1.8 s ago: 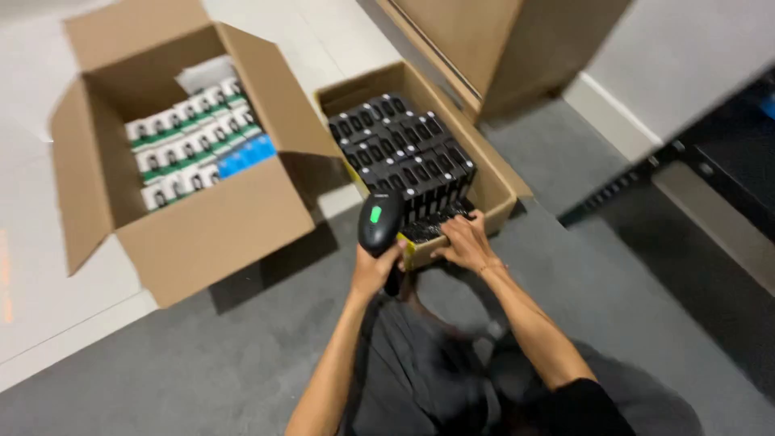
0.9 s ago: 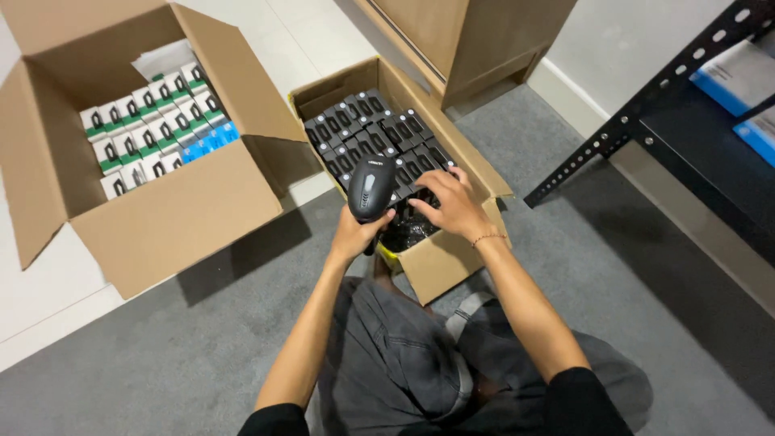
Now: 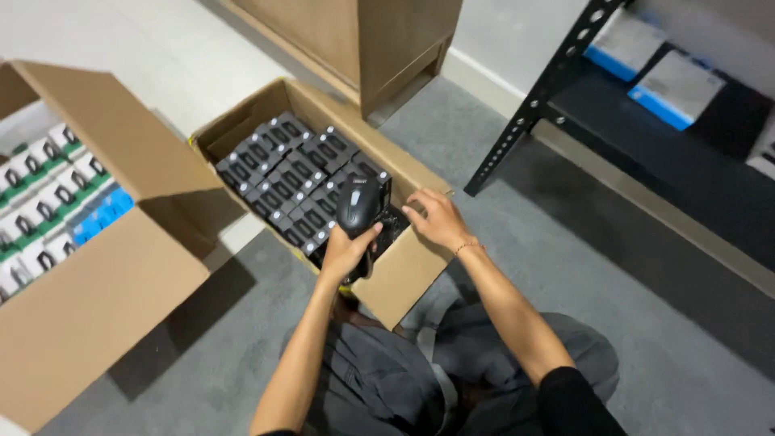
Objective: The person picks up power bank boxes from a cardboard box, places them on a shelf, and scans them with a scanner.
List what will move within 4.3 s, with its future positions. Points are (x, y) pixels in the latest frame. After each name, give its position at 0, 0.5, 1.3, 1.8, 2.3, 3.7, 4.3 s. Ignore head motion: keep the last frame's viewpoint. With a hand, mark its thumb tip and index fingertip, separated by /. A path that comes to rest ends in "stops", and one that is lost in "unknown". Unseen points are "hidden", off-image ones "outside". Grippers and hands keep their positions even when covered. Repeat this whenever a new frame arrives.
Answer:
black handheld barcode scanner: (358, 203) (346, 202) (343, 205) (338, 205) (340, 208) (334, 212) (314, 212)
black Vention power bank box: hidden hidden hidden hidden hidden (375, 204) (403, 192)
left hand: (380, 225)/(376, 238) (368, 218)/(368, 225) (366, 224)/(362, 233) (362, 223)/(359, 230) (367, 225)/(363, 232) (362, 228)/(357, 238) (349, 226)/(339, 224)
right hand: (407, 211)/(406, 203) (372, 207)/(377, 174) (367, 199)/(373, 177) (356, 208)/(370, 171) (360, 208)/(368, 170) (376, 228)/(382, 180) (412, 205)/(435, 138)

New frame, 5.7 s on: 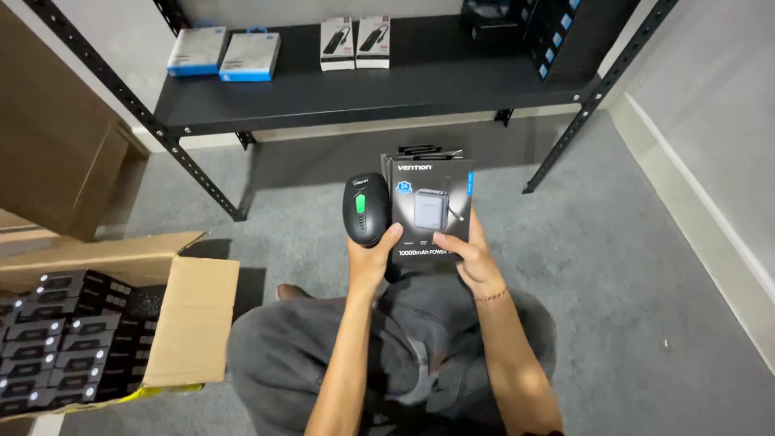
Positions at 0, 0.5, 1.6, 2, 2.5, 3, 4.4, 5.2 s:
black handheld barcode scanner: (366, 208) (349, 166) (369, 91) (367, 97) (354, 111) (352, 111) (335, 165) (330, 178)
black Vention power bank box: (432, 210) (426, 175) (443, 50) (441, 45) (443, 39) (449, 32) (414, 135) (398, 154)
left hand: (403, 227)/(384, 210) (379, 190)/(372, 170) (395, 111)/(389, 109) (392, 118)/(386, 118) (382, 130)/(376, 131) (377, 132)/(370, 133) (364, 186)/(361, 181) (360, 197)/(356, 194)
right hand: (430, 240)/(446, 192) (426, 200)/(444, 155) (454, 59)/(466, 73) (465, 41)/(472, 62) (457, 71)/(482, 60) (425, 64)/(471, 28) (422, 158)/(442, 130) (410, 174)/(426, 149)

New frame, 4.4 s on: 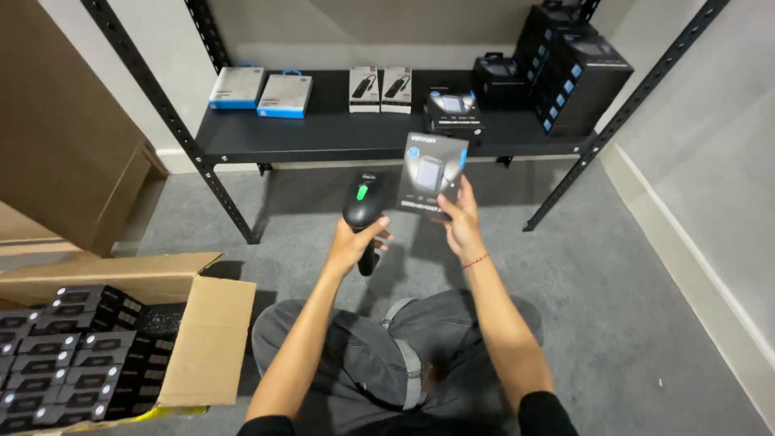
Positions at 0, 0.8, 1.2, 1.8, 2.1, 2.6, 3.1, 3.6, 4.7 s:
black handheld barcode scanner: (363, 200) (361, 212) (361, 201) (358, 204) (386, 207) (367, 202) (399, 193) (400, 196) (403, 202)
black Vention power bank box: (432, 176) (418, 193) (420, 180) (406, 182) (427, 195) (444, 183) (447, 144) (451, 142) (440, 193)
left hand: (389, 221)/(385, 216) (388, 231)/(383, 228) (386, 223)/(380, 219) (387, 219)/(381, 209) (411, 234)/(405, 224) (388, 225)/(385, 223) (415, 227)/(408, 235) (413, 225)/(412, 226) (430, 227)/(420, 214)
right hand: (439, 197)/(457, 173) (429, 212)/(443, 189) (435, 198)/(447, 173) (409, 204)/(432, 177) (438, 217)/(417, 195) (473, 186)/(432, 167) (477, 146)/(437, 130) (481, 143)/(448, 132) (439, 189)/(445, 169)

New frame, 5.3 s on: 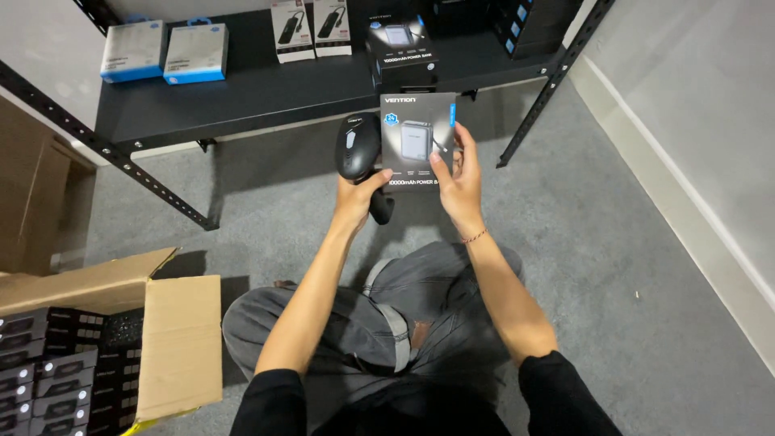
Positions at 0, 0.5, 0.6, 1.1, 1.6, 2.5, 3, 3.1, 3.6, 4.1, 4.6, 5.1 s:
black handheld barcode scanner: (357, 145) (358, 130) (370, 122) (405, 47) outside outside outside (368, 5) (288, 95) (306, 106) (289, 114) (282, 119)
black Vention power bank box: (418, 140) (417, 121) (433, 115) (481, 29) outside stops
black Vention power bank box: (400, 39) (400, 39) (400, 39) (400, 39) (400, 39) (400, 39) (400, 39) (400, 39) (392, 27) (368, 94) (358, 122) (351, 124)
left hand: (402, 169)/(383, 154) (394, 153)/(381, 148) (407, 144)/(397, 140) (436, 74)/(431, 63) (420, 4)/(420, 7) (424, 4)/(427, 5) (407, 19)/(408, 20) (394, 34)/(394, 30) (321, 119)/(320, 110) (345, 121)/(333, 109) (333, 136)/(318, 127) (331, 140)/(316, 130)
right hand: (434, 155)/(458, 123) (408, 161)/(457, 106) (398, 173)/(472, 102) (454, 79)/(514, 25) outside outside (429, 13)/outside (422, 32)/(434, 17) (371, 63)/(412, 24) (353, 153)/(401, 89) (347, 177)/(370, 141) (337, 191)/(369, 141)

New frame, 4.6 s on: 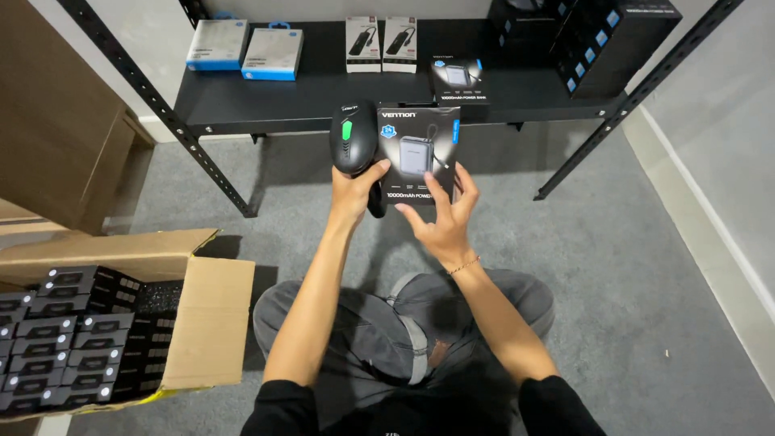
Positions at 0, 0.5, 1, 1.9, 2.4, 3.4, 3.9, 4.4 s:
black handheld barcode scanner: (352, 137) (348, 142) (371, 159) (399, 176) (398, 185) (387, 151) (402, 147) (423, 140)
black Vention power bank box: (419, 154) (413, 157) (437, 153) (446, 113) (440, 116) (436, 159) (462, 152) (537, 92)
left hand: (390, 163)/(377, 152) (390, 168)/(378, 157) (400, 189)/(394, 180) (418, 211)/(410, 216) (416, 219)/(412, 224) (421, 169)/(414, 153) (439, 175)/(424, 160) (451, 168)/(447, 159)
right hand: (399, 205)/(429, 175) (387, 217)/(428, 175) (468, 154)/(437, 133) (476, 110)/(448, 104) (473, 111)/(443, 104) (423, 182)/(463, 125) (458, 183)/(507, 133) (555, 97)/(568, 94)

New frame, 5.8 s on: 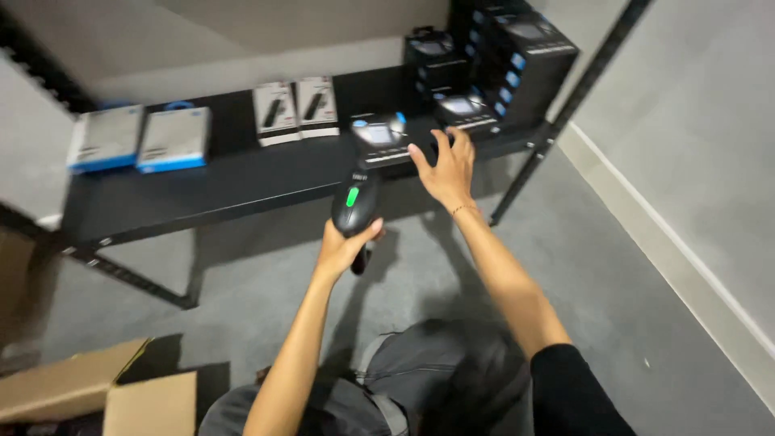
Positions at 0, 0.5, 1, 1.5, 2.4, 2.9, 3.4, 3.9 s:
black handheld barcode scanner: (355, 202) (250, 264) (276, 238) (262, 257) (326, 286) (376, 290) (393, 304) (388, 272)
black Vention power bank box: (381, 138) (375, 147) (333, 244) (324, 263) (388, 221) (409, 210) (420, 207) (432, 209)
left hand: (383, 226)/(376, 220) (288, 275)/(284, 271) (318, 249)/(299, 235) (312, 270)/(289, 252) (359, 311)/(356, 321) (404, 323)/(393, 343) (416, 340)/(406, 354) (414, 305)/(409, 308)
right hand: (411, 149)/(433, 133) (358, 184)/(399, 138) (331, 308)/(369, 244) (326, 319)/(352, 262) (421, 220)/(393, 200) (443, 205)/(414, 188) (451, 208)/(418, 191) (464, 205)/(433, 196)

